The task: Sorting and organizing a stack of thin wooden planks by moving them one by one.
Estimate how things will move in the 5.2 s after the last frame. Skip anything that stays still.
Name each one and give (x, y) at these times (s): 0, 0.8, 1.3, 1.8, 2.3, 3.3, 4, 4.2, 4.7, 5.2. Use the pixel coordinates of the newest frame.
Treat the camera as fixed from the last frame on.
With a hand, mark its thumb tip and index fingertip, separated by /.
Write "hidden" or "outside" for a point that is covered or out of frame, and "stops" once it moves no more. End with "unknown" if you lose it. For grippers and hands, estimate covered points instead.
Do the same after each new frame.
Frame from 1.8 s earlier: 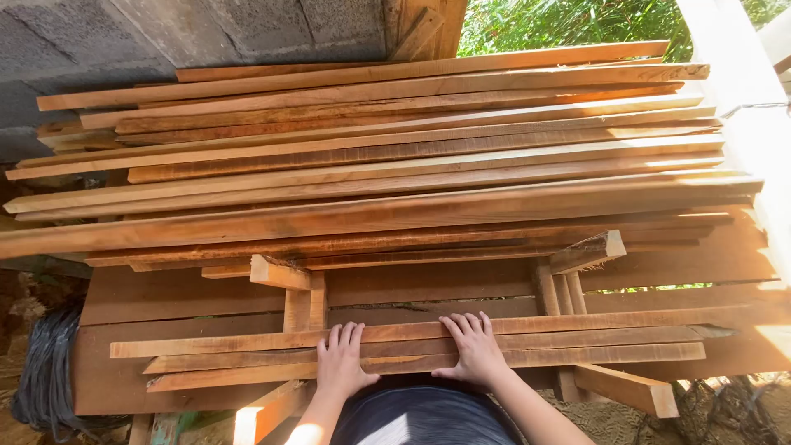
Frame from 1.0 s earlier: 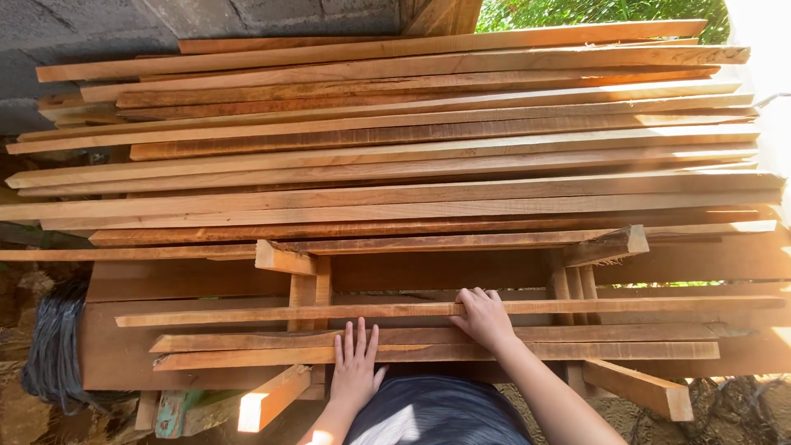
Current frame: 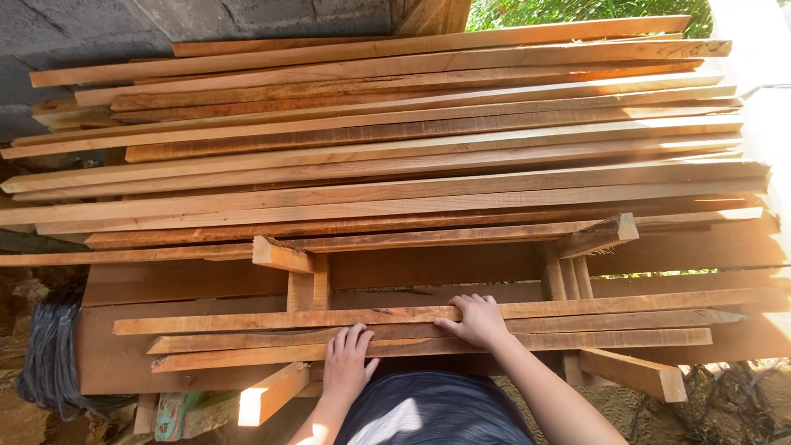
long light plank with a dark knot: (433, 314) (444, 273) (424, 333) (433, 339) (429, 342) (430, 342) (432, 349) (432, 342) stops
brown plank with pointed ends: (439, 330) (438, 296) (431, 283) (431, 283) (429, 287) (441, 289) stops
shorter plank with a chipped end: (431, 346) (428, 312) (427, 299) (427, 299) (425, 303) (427, 322) (429, 327) (429, 319) stops
left hand: (375, 360)/(367, 332) (396, 324)/(389, 297) (393, 359)/(393, 346) (380, 353)/(377, 332) (379, 357)/(377, 336) (389, 354)/(373, 315) (385, 362)/(372, 319) (385, 353)/(365, 307) (379, 350)/(364, 316) (377, 351)/(364, 310)
right hand: (437, 321)/(454, 308) (444, 285)/(461, 266) (445, 342)/(464, 321) (445, 346)/(458, 328) (428, 315)/(441, 274) (430, 329)/(446, 312) (436, 359)/(447, 319) (435, 350)/(443, 308) (435, 331)/(442, 321) (435, 329)/(437, 315)

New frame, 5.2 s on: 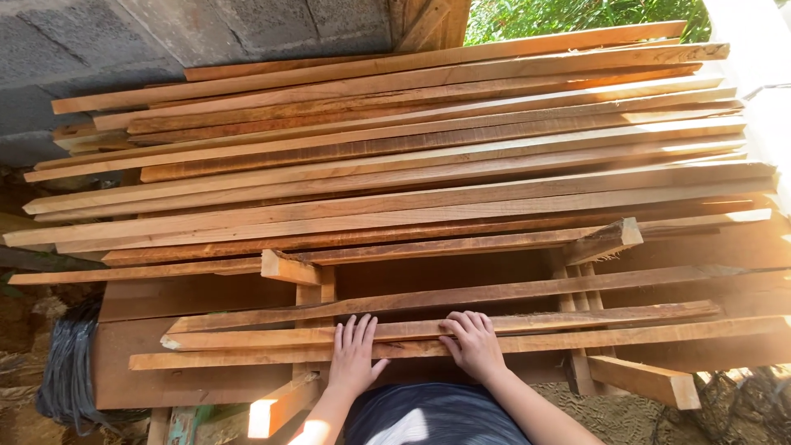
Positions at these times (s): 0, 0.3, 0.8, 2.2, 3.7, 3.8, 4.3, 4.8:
brown plank with pointed ends: (450, 295) (450, 295) (450, 295) (441, 313) (441, 309) (441, 304) (448, 282) (448, 282)
left hand: (385, 360)/(371, 318) (377, 360)/(365, 320) (375, 366)/(363, 332) (382, 366)/(365, 312) (393, 334)/(375, 304) (383, 320)/(375, 301) (379, 264)/(375, 244) (374, 265)/(366, 235)
right hand: (442, 337)/(443, 322) (428, 346)/(437, 312) (441, 366)/(454, 318) (439, 320)/(453, 308) (432, 316)/(444, 305) (433, 316)/(441, 302) (445, 267)/(450, 247) (453, 255)/(467, 224)

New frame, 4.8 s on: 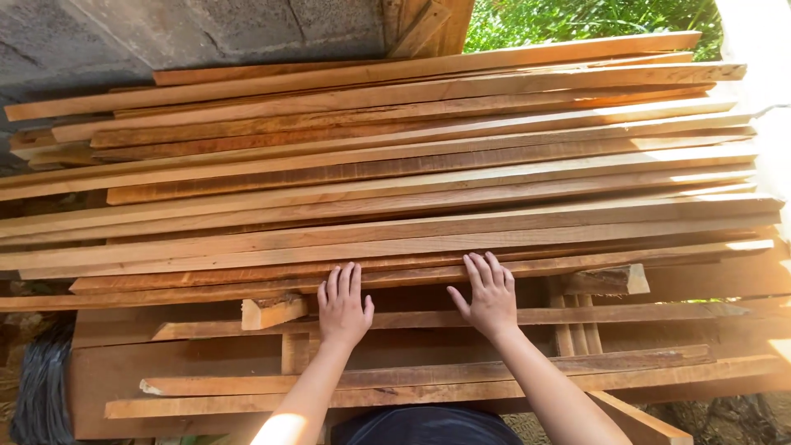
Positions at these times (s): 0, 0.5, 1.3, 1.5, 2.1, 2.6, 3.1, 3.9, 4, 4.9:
orange-brown plank with saw marks: (418, 164) (418, 164) (418, 164) (425, 163) (431, 180) (425, 261) (428, 361) (430, 354) (432, 354) (440, 355)
left hand: (367, 297)/(358, 266) (361, 255)/(344, 229) (364, 186)/(338, 168) (362, 189)/(338, 171) (352, 214)/(340, 190) (335, 286)/(337, 256) (360, 374)/(353, 354) (392, 397)/(358, 346) (394, 403)/(360, 353) (381, 402)/(362, 356)
right hand: (451, 288)/(466, 256) (469, 243)/(488, 212) (459, 180)/(482, 141) (463, 175)/(484, 140) (481, 195)/(497, 171) (520, 287)/(521, 258) (477, 371)/(483, 347) (445, 356)/(458, 333) (445, 356)/(458, 335) (436, 358)/(463, 347)

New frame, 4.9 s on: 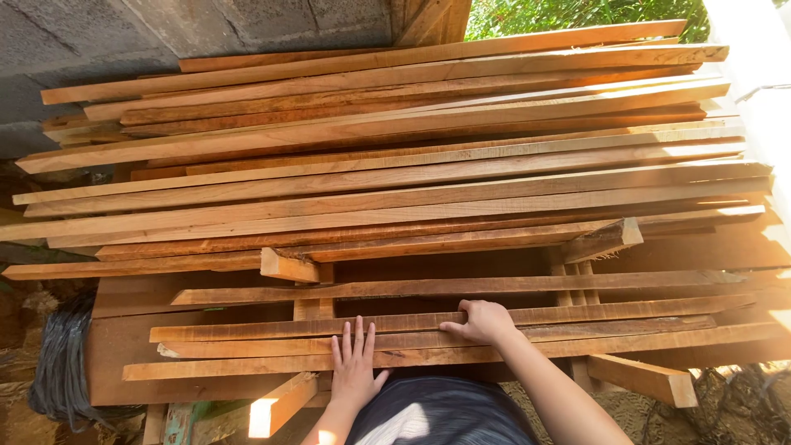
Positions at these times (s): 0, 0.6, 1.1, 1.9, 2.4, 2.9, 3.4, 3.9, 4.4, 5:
long light plank with a dark knot: (439, 356) (439, 356) (438, 363) (436, 322) (435, 296) stops
brown plank with pointed ends: (452, 287) (452, 287) (449, 289) (433, 277) (437, 322) (457, 333) (458, 332) (459, 332) (460, 341) (460, 353)
shorter plank with a chipped end: (435, 339) (435, 339) (431, 347) (428, 305) (426, 280) stops
orange-brown plank with saw marks: (445, 321) (445, 329) (444, 307) (426, 299) (428, 342) (451, 353) (446, 335) (448, 281) stops
left hand: (387, 372)/(369, 324) (395, 380)/(388, 332) (406, 376)/(406, 341) (419, 322)/(421, 295) (406, 378)/(407, 372) (386, 366)/(391, 340) (388, 347)/(389, 327) (423, 350)/(423, 321) (409, 356)/(410, 336) (412, 366)/(404, 349)
right hand: (441, 327)/(468, 319) (434, 339)/(444, 291) (438, 328)/(435, 275) (462, 310)/(449, 262) (467, 354)/(453, 308) (459, 363)/(448, 329) (466, 343)/(463, 330) (460, 284)/(452, 269) (460, 352)/(471, 330) (457, 362)/(471, 340)

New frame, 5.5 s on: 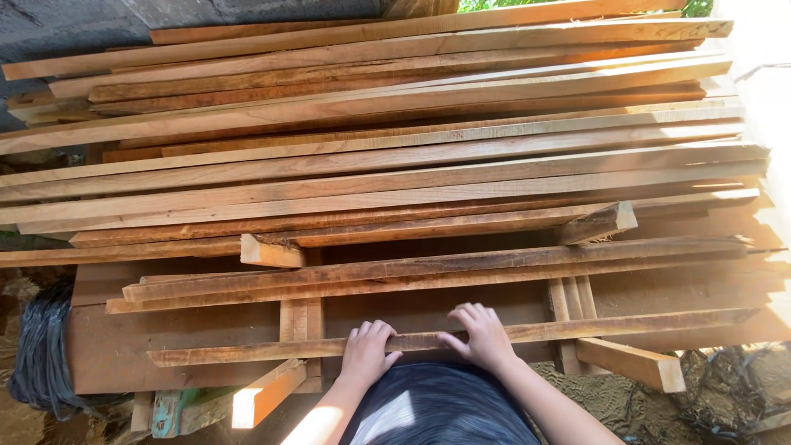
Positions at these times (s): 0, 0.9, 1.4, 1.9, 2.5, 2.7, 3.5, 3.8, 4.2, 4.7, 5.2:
long light plank with a dark knot: (420, 283) (420, 283) (420, 283) (420, 283) (420, 283) (420, 283) (426, 293) (428, 297) (429, 301) (435, 299) (437, 306)
orange-brown plank with saw marks: (433, 266) (445, 313) (442, 320) (445, 315) (444, 320) stops
left hand: (397, 352)/(391, 335) (393, 341)/(383, 315) (389, 335)/(368, 313) (394, 342)/(368, 299) (392, 349)/(372, 313) (391, 348)/(372, 312) (391, 353)/(372, 285) (391, 354)/(372, 292) (392, 348)/(372, 294) (396, 352)/(377, 296) (395, 343)/(383, 299)
right hand: (439, 335)/(453, 315) (443, 323)/(444, 300) (434, 320)/(453, 317) (433, 320)/(454, 309) (436, 348)/(452, 306) (438, 323)/(447, 303) (441, 300)/(450, 291) (436, 297)/(442, 284) (437, 305)/(445, 288) (435, 309)/(449, 295) (436, 308)/(457, 302)

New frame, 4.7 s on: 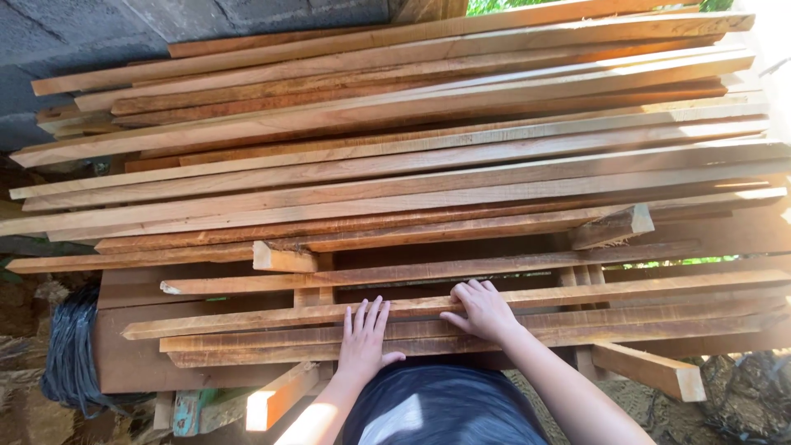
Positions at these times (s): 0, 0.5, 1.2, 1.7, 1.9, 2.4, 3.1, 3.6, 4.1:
shorter plank with a chipped end: (429, 269) (429, 269) (426, 295) (424, 294) (424, 295) (425, 295) (434, 288) (435, 292) (429, 295)
left hand: (404, 357)/(385, 301) (404, 348)/(390, 304) (400, 342)/(380, 288) (403, 348)/(378, 300) (404, 352)/(376, 302) (406, 354)/(380, 312) (405, 353)/(390, 318) stops
right hand: (443, 314)/(457, 300) (444, 313)/(465, 307) (440, 297)/(442, 290) (430, 306)/(452, 293) (429, 307)/(452, 290) (431, 303)/(452, 289) (429, 293)/(444, 275) (434, 300)/(447, 286) (426, 299)/(438, 282)

